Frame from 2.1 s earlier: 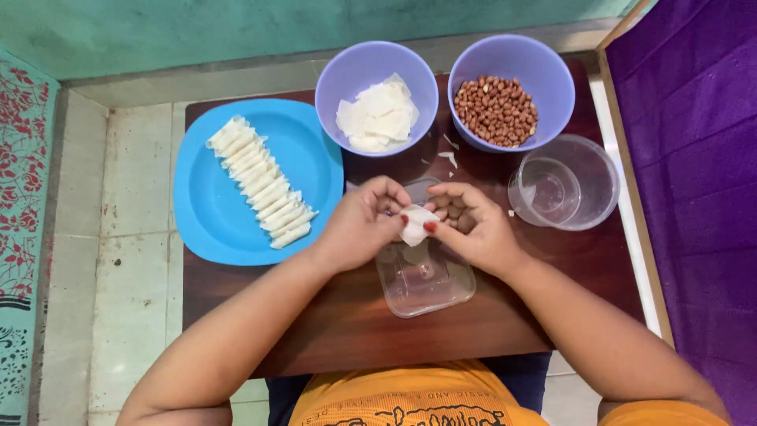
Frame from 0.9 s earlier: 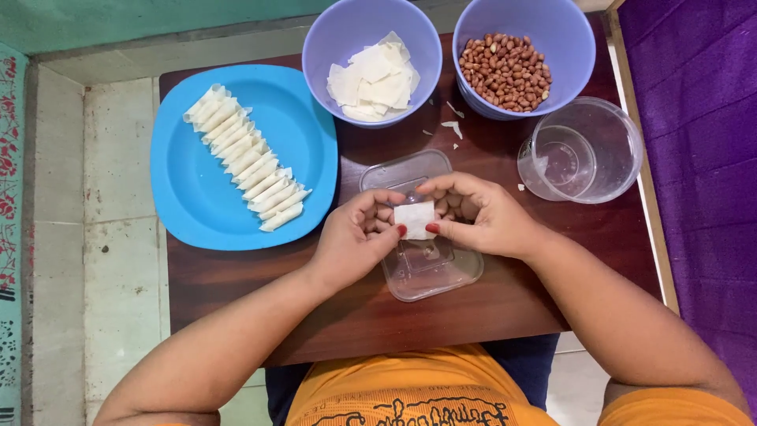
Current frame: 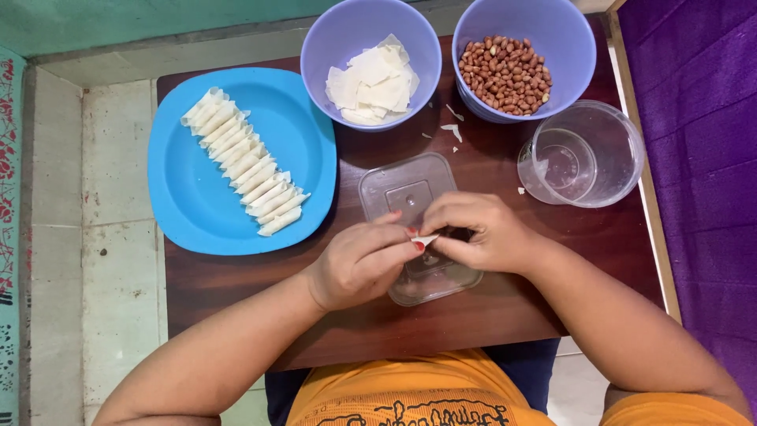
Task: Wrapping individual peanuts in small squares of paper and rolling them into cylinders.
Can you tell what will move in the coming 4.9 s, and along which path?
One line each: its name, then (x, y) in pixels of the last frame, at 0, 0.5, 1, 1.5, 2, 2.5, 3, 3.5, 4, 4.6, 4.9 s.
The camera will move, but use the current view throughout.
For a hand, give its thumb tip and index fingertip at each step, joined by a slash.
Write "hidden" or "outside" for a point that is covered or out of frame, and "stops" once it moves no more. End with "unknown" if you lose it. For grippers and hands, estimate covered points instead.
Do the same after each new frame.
small white square wrapper: (425, 240) (413, 233) (415, 227) (417, 222) stops
left hand: (406, 255)/(421, 243) (405, 227)/(411, 195) (421, 259)/(421, 240) (423, 263)/(420, 233) (420, 274)/(416, 239) (410, 278)/(418, 241) stops
right hand: (427, 238)/(423, 236) (425, 230)/(413, 204) (442, 221)/(434, 216) (462, 213)/(444, 214) (595, 78)/(576, 60) (491, 109)/(466, 76) (546, 61)/(519, 47) (518, 95)/(495, 68) (547, 29)/(527, 16) (534, 71)/(516, 57) (534, 72)/(514, 61)

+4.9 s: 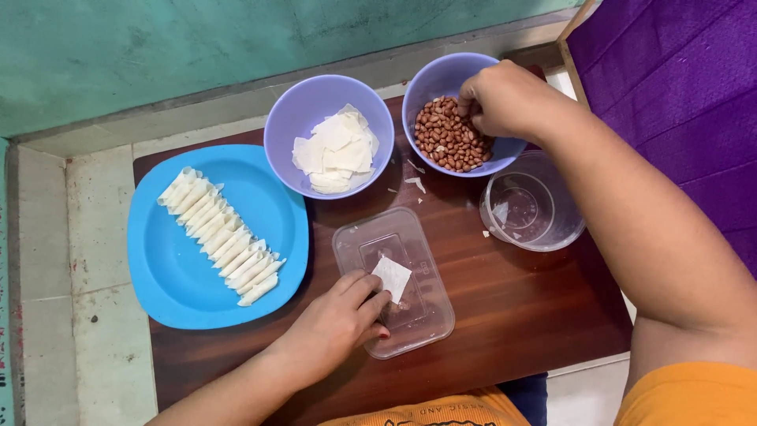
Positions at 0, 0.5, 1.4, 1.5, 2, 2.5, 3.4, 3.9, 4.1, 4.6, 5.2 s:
reddish-brown peanut: hidden hidden (439, 114) (446, 114) (399, 299) (387, 301) (394, 303) hidden hidden hidden hidden
left hand: (386, 332)/(390, 295) (386, 333)/(390, 296) (386, 333)/(389, 297) (390, 331)/(390, 299) (396, 319)/(388, 297) (395, 318)/(386, 304) (388, 304)/(385, 296) (387, 304)/(386, 298) (389, 307)/(385, 298) (389, 300)/(385, 295) (385, 302)/(383, 296)
right hand: (485, 122)/(466, 113) (458, 114)/(428, 117) (453, 116)/(446, 109) (459, 118)/(451, 108) (406, 304)/(404, 299) (402, 301)/(399, 304) (403, 302)/(405, 303) (395, 307)/(402, 302) (393, 305)/(402, 300) (400, 308)/(401, 300) (400, 303)/(401, 298)

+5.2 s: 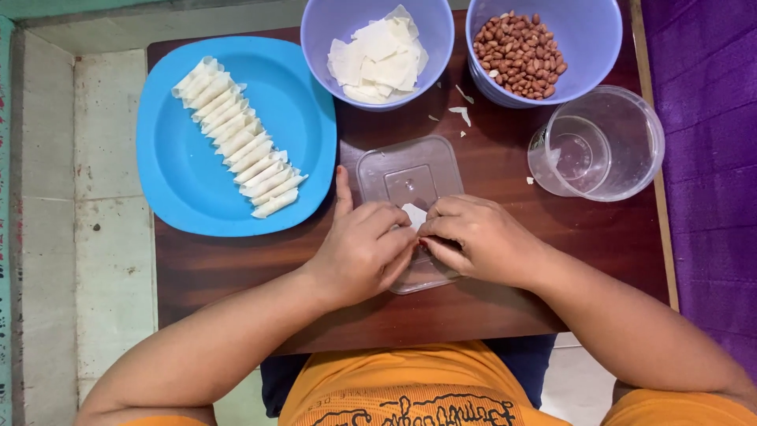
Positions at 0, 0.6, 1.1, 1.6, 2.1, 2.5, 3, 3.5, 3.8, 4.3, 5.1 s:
small white square wrapper: (414, 218) (417, 223) (417, 224) (417, 224) (417, 223) (417, 224) (416, 230) (420, 232) (419, 226) (417, 225) (419, 237)
right hand: (429, 242)/(430, 238) (440, 235)/(430, 233) (440, 238)/(432, 234) (439, 243)/(432, 236) (430, 244)/(433, 237) (428, 240)/(433, 237) (432, 249)/(430, 235) (432, 259)/(435, 236) (429, 250)/(431, 236) (431, 243)/(434, 240) (435, 240)/(431, 236)

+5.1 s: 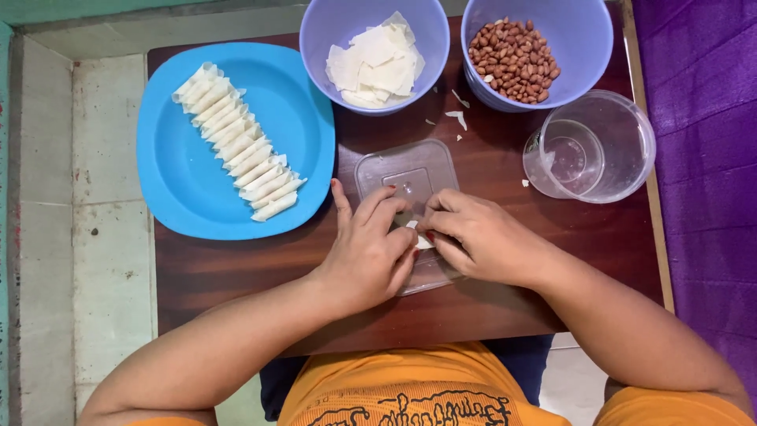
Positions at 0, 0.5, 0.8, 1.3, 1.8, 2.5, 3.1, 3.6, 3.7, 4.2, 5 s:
left hand: (412, 245)/(408, 240) (414, 247)/(409, 242) (415, 242)/(410, 237) (414, 239)/(409, 237) (410, 235)/(411, 230) (415, 235)/(410, 228) (416, 232)/(410, 224) (412, 230)/(408, 225) (412, 231)/(407, 226) (407, 255)/(405, 259) (412, 249)/(415, 235)
right hand: (435, 238)/(431, 234) (432, 234)/(430, 233) (428, 239)/(434, 235) (428, 241)/(431, 237) (433, 247)/(435, 234) (427, 241)/(431, 233) (427, 237)/(432, 234) (427, 236)/(427, 229) (425, 237)/(424, 230) (424, 251)/(419, 246) (428, 254)/(429, 240)

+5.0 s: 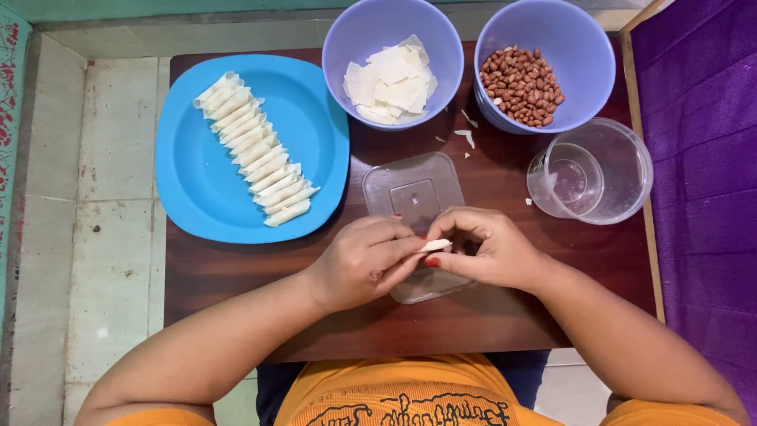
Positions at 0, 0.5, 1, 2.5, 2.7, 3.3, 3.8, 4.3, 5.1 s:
small white square wrapper: (434, 245) (422, 245) (402, 217) hidden hidden hidden hidden hidden hidden
left hand: (420, 254)/(424, 241) (419, 248)/(420, 242) (394, 224)/(391, 216) (244, 141)/(248, 142) (244, 139)/(248, 142) (244, 138)/(249, 141) (245, 136)/(250, 139) stops
right hand: (434, 261)/(435, 247) (433, 249)/(431, 247) (423, 245)/(417, 233) (426, 236)/(425, 232) stops

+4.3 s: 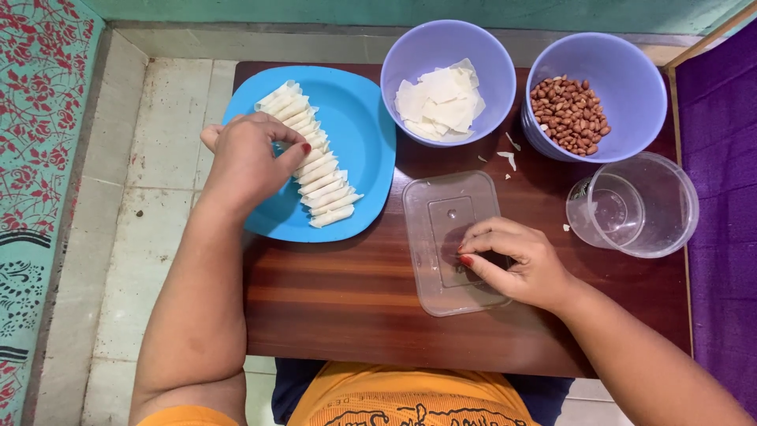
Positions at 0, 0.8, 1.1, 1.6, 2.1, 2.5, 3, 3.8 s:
small white square wrapper: hidden hidden hidden hidden (297, 136) (408, 225) (464, 247) (466, 241)
left hand: (299, 146)/(301, 148) (300, 143)/(301, 144) (296, 146)/(299, 145) (296, 150)/(297, 151) (281, 139)/(284, 143) (389, 226)/(403, 222) (445, 254)/(452, 250) (444, 277)/(456, 266)
right hand: (463, 255)/(463, 257) (464, 256)/(464, 256) (464, 254)/(463, 256) (464, 254)/(463, 256) (464, 254)/(464, 256) (460, 254)/(457, 232) (475, 253)/(466, 239) (484, 251)/(479, 244)

